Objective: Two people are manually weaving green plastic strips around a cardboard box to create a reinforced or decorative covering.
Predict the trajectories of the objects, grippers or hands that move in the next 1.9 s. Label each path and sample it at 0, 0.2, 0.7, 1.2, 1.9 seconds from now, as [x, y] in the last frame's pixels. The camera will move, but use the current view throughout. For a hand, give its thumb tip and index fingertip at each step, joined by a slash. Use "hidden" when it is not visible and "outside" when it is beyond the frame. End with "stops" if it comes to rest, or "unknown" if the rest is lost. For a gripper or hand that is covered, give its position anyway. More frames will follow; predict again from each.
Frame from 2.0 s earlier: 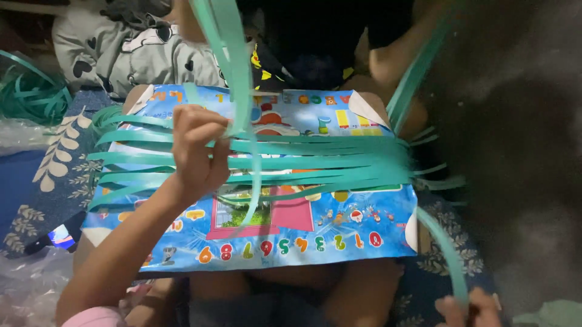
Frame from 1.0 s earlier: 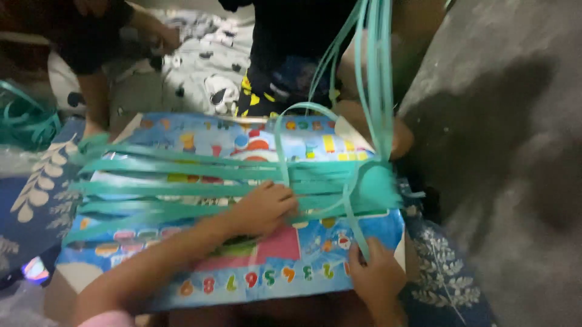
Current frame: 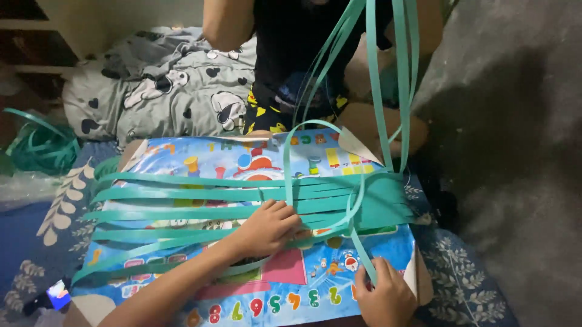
green plastic strip: [289, 144] [298, 145] [295, 144] [299, 148] [311, 163]

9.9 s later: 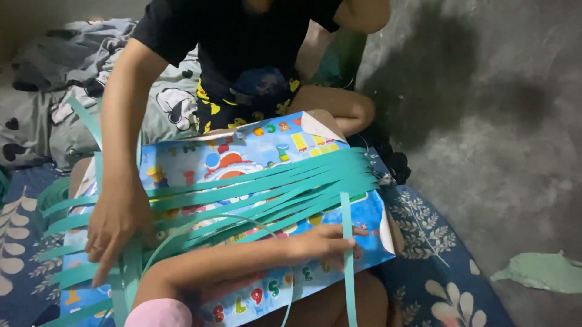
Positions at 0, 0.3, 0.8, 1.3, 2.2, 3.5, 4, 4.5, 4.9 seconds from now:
green plastic strip: [349, 259] [338, 279] [355, 236] [360, 239] [338, 236] [327, 227] [331, 234] stops
bunch of joined green plastic strips: [236, 207] [236, 207] [236, 207] [236, 207] [222, 198] [230, 204] [225, 201] stops
left hand: [355, 239]/[367, 231] [348, 237]/[355, 216] [331, 217]/[327, 198] [328, 203]/[330, 188] [324, 189]/[311, 198] [298, 197]/[292, 185] [300, 203]/[291, 185] [294, 190]/[292, 191] [301, 192]/[298, 188]
right hand: [424, 317]/[419, 294] [335, 265]/[345, 235] [357, 256]/[359, 237] [362, 256]/[364, 243] [346, 246]/[342, 234] [328, 244]/[333, 230] [331, 244]/[335, 229] [330, 248]/[335, 232] [329, 248]/[332, 236]

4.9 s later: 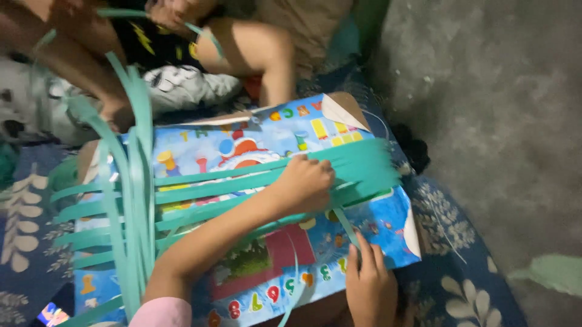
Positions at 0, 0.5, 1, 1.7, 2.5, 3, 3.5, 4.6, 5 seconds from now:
green plastic strip: [350, 232] [356, 229] [345, 231] [344, 233] [346, 218] [333, 216] [329, 219] [323, 212] [327, 219]
bunch of joined green plastic strips: [241, 191] [239, 195] [234, 196] [233, 195] [226, 193] [231, 198] [228, 195] [227, 199] [223, 198]
left hand: [324, 188]/[319, 184] [320, 181]/[325, 180] [319, 188]/[334, 181] [313, 197]/[329, 190] [314, 189]/[322, 179] [307, 177]/[308, 170] [300, 185]/[308, 176] [300, 185]/[303, 173] [297, 180]/[298, 166]
right hand: [352, 250]/[354, 236] [355, 245]/[361, 235] [345, 247]/[349, 233] [346, 242]/[348, 233] [351, 238]/[355, 219] [337, 239]/[342, 219] [335, 244]/[335, 218] [328, 235]/[331, 216] [332, 238]/[334, 223]

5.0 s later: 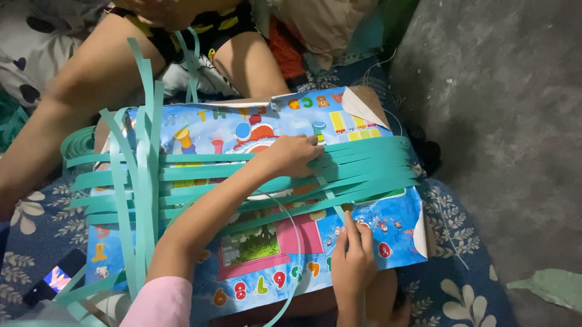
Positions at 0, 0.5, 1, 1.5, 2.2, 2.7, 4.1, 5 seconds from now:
green plastic strip: [340, 212] [343, 217] [343, 215] [341, 219] [336, 211] [336, 219] [342, 214] [387, 168]
bunch of joined green plastic strips: [236, 182] [236, 183] [242, 184] [245, 183] [241, 180] [244, 184] [251, 181] [251, 181]
left hand: [313, 170]/[315, 156] [317, 188]/[314, 159] [315, 177]/[318, 167] [311, 177]/[311, 178] [302, 175]/[321, 176] [311, 172]/[320, 167] [307, 157]/[319, 139] [375, 122]/[377, 110]
right hand: [344, 231]/[347, 217] [341, 226]/[350, 211] [343, 224]/[345, 213] [339, 224]/[342, 213] [342, 225]/[343, 216] [338, 229]/[340, 216] [337, 224]/[343, 206] [429, 222]/[432, 217]

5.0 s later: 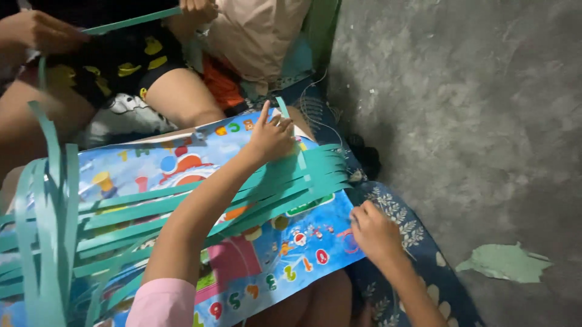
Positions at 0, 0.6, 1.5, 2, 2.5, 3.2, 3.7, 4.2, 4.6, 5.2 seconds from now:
green plastic strip: [307, 177] [331, 229] [329, 251] stops
green plastic strip: hidden hidden outside outside outside [254, 286] outside [203, 248] [201, 260] [201, 246]
bunch of joined green plastic strips: [182, 211] [182, 211] [182, 211] [182, 211] [182, 211] [182, 211] [181, 200] [183, 212] [246, 197] [198, 201]
left hand: [294, 137]/[293, 125] [271, 195]/[277, 175] outside outside outside [246, 281]/[263, 262] [240, 192]/[236, 174] [240, 226]/[231, 197] [238, 226]/[231, 181] [229, 203]/[228, 204]
right hand: [354, 221]/[355, 215] [327, 286]/[339, 254] outside unknown

